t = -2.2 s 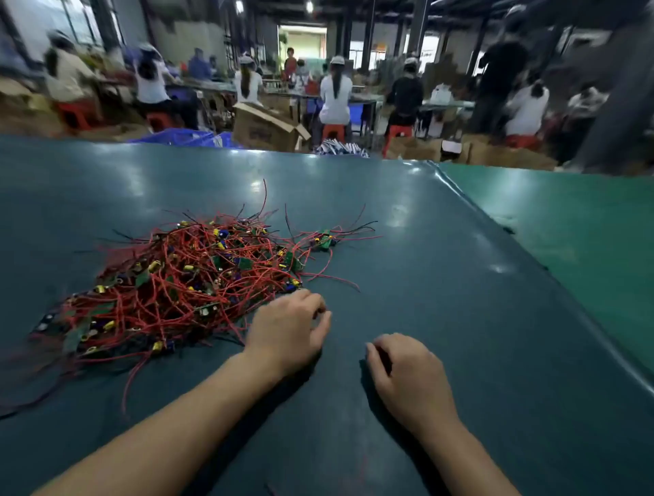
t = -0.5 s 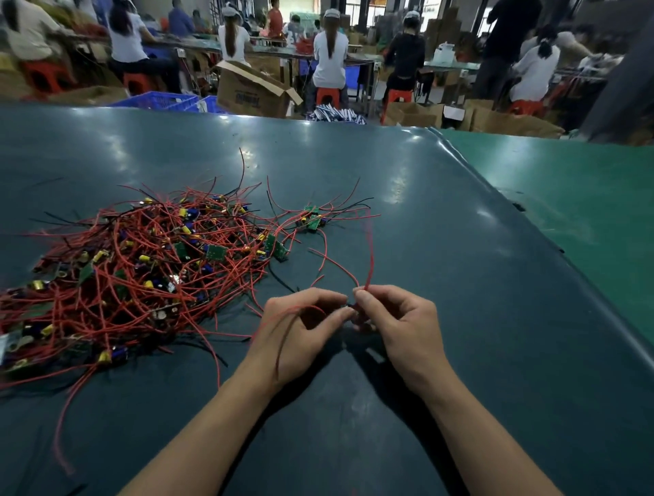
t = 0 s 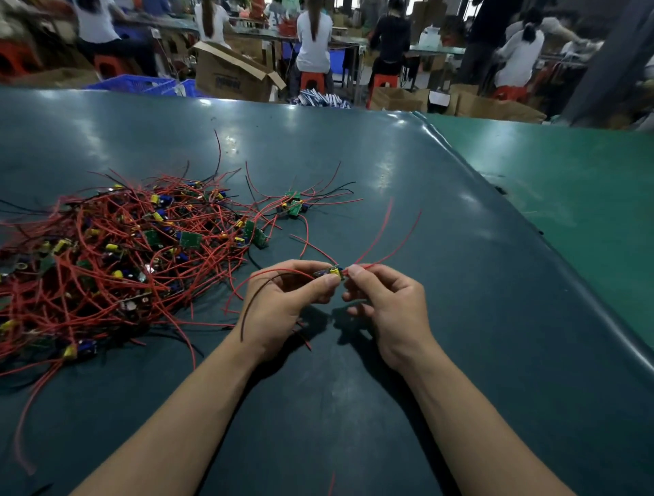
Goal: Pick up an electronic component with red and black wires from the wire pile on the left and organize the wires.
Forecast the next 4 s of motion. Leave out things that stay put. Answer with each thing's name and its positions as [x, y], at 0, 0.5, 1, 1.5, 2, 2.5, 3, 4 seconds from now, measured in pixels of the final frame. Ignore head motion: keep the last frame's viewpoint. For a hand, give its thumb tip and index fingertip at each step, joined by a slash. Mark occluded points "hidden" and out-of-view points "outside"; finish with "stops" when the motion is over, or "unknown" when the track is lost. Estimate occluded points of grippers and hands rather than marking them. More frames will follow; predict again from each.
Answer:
green circuit board with red and black wires: [333, 273] [339, 276] [333, 275] [299, 264] [327, 286] [336, 290] [332, 289] [334, 295]
left hand: [337, 280]/[333, 271] [341, 283]/[340, 274] [337, 281]/[336, 273] [306, 267]/[303, 255] [330, 284]/[325, 273] [336, 299]/[338, 277] [333, 300]/[331, 280] [336, 305]/[335, 284]
right hand: [350, 268]/[346, 274] [348, 281]/[338, 275] [409, 252]/[412, 262] [356, 273]/[361, 258] [335, 282]/[331, 276] [346, 275]/[341, 278] [402, 252]/[388, 275] [412, 261]/[405, 265]

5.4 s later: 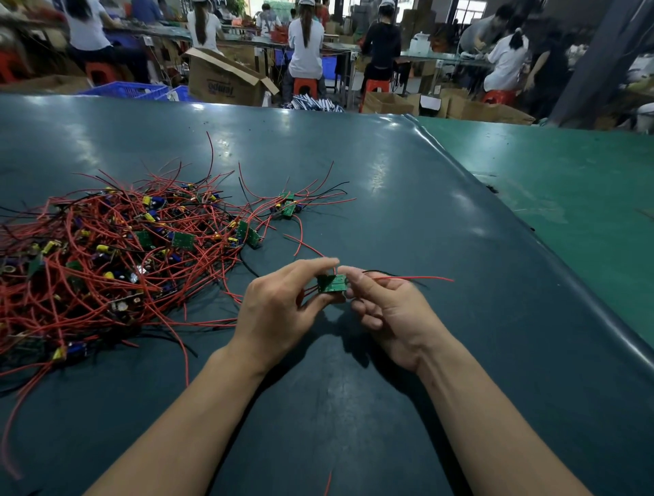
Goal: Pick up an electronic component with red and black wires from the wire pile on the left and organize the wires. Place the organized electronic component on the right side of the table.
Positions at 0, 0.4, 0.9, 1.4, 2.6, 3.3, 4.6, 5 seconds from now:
green circuit board with red and black wires: [332, 283] [334, 279] [333, 283] [416, 249] [486, 288] stops
small circuit board with red wires: hidden hidden hidden hidden [250, 259] [334, 272] [325, 277] [333, 278]
left hand: [333, 292]/[334, 262] [336, 285]/[329, 270] [334, 284]/[336, 263] [279, 256]/[274, 234] [262, 258]/[247, 237] [324, 269]/[334, 254] [314, 268]/[316, 268] [328, 281]/[324, 269]
right hand: [347, 274]/[339, 275] [393, 247]/[382, 259] [331, 278]/[338, 290] [417, 247]/[414, 254] [402, 266]/[395, 262] [341, 267]/[328, 265] [337, 280]/[334, 279] [338, 280]/[337, 273]

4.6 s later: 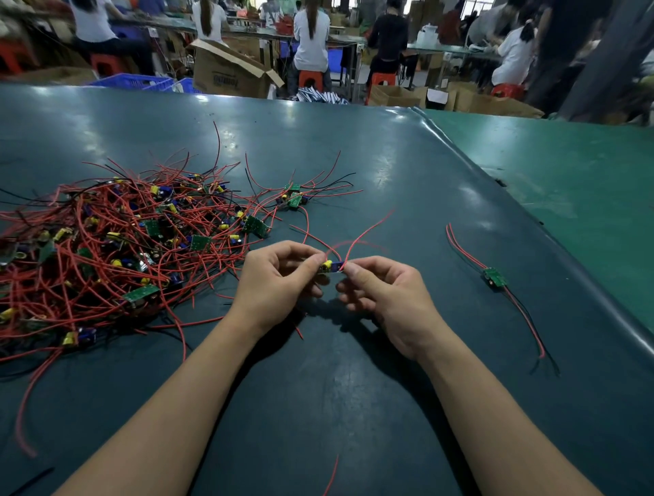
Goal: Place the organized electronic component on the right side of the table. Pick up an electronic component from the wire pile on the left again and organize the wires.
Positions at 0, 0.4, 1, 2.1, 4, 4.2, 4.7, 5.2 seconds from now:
small circuit board with red wires: [332, 266] [341, 267] [343, 272] hidden [373, 225] stops
green circuit board with red and black wires: [294, 200] [294, 200] [294, 200] hidden [245, 190] [282, 222] [336, 266] [346, 270]
left hand: [321, 258]/[323, 258] [334, 271]/[331, 258] [341, 282]/[338, 269] [324, 257]/[322, 269] [297, 242]/[300, 255] [296, 231]/[306, 241] [335, 261]/[340, 253] [343, 279]/[345, 263]
right hand: [344, 270]/[340, 268] [345, 270]/[344, 262] [349, 271]/[351, 264] [270, 186]/[295, 192] [247, 185]/[253, 186] [290, 211]/[295, 212] [368, 261]/[357, 267] [357, 260]/[350, 272]

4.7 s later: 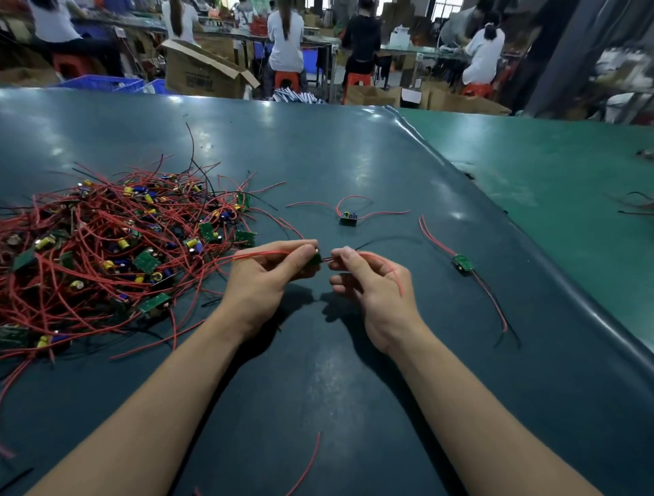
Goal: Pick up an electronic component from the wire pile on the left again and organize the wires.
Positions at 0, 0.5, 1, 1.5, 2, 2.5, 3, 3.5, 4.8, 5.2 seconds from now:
green circuit board with red and black wires: [314, 258] [324, 258] [325, 260] [328, 265] [327, 265] [322, 258] [324, 257] [272, 226] [322, 299] [323, 289]
left hand: [311, 252]/[316, 244] [320, 269]/[321, 253] [331, 272]/[325, 256] [334, 276]/[328, 261] [333, 276]/[326, 260] [328, 271]/[321, 252] [328, 267]/[322, 253] [262, 217]/[276, 219] [335, 285]/[334, 300] [334, 274]/[336, 290]
right hand: [343, 251]/[332, 257] [332, 251]/[326, 262] [339, 246]/[333, 254] [379, 244]/[373, 234] [404, 243]/[399, 231] [347, 249]/[337, 262] [405, 240]/[390, 247] [340, 260]/[340, 251] [364, 243]/[364, 241] [383, 235]/[380, 227]

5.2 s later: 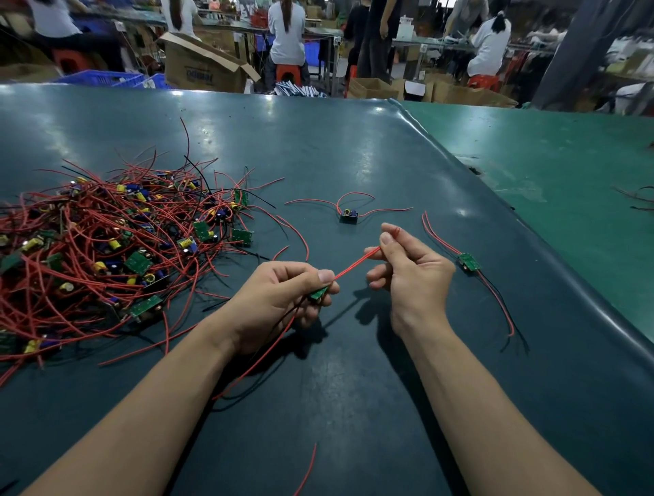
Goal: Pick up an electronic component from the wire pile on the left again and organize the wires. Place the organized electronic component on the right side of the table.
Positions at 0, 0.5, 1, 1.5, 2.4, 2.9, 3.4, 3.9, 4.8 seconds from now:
green circuit board with red and black wires: [320, 292] [314, 291] [344, 263] [475, 246] [496, 285] stops
green circuit board with red and black wires: [204, 231] [204, 231] [204, 231] [204, 231] [204, 231] [207, 246] [320, 259] [322, 260] [298, 261]
left hand: [331, 276]/[334, 294] [321, 255]/[331, 275] [310, 263]/[316, 256] [255, 226]/[266, 217] [195, 261]/[186, 248] [208, 259]/[200, 243] [312, 261]/[322, 242] [337, 273]/[326, 264] [299, 253]/[299, 275]
right hand: [385, 234]/[381, 226] [317, 277]/[329, 301] [342, 247]/[348, 274] [458, 223]/[445, 239] [387, 241]/[384, 247] [384, 242]/[380, 247] [331, 248]/[318, 255] [335, 250]/[345, 251] [353, 252]/[345, 267]

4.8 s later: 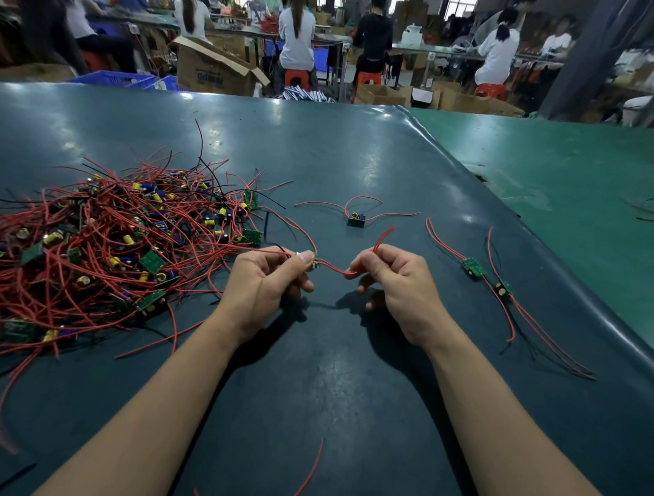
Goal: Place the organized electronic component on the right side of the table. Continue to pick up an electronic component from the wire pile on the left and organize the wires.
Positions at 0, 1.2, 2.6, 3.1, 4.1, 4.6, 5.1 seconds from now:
green circuit board with red and black wires: [309, 262] [327, 268] [338, 251] [330, 249] [333, 259] [336, 262] [321, 253]
left hand: [310, 254]/[309, 276] [324, 266]/[326, 279] [335, 258]/[330, 279] [330, 252]/[331, 245] [329, 255]/[327, 263] [332, 254]/[326, 266] [320, 247]/[312, 257]
right hand: [362, 255]/[354, 269] [408, 231]/[396, 234] [349, 243]/[329, 229] [348, 240]/[338, 240] [351, 250]/[332, 251] [363, 253]/[366, 244] [373, 234]/[378, 243]

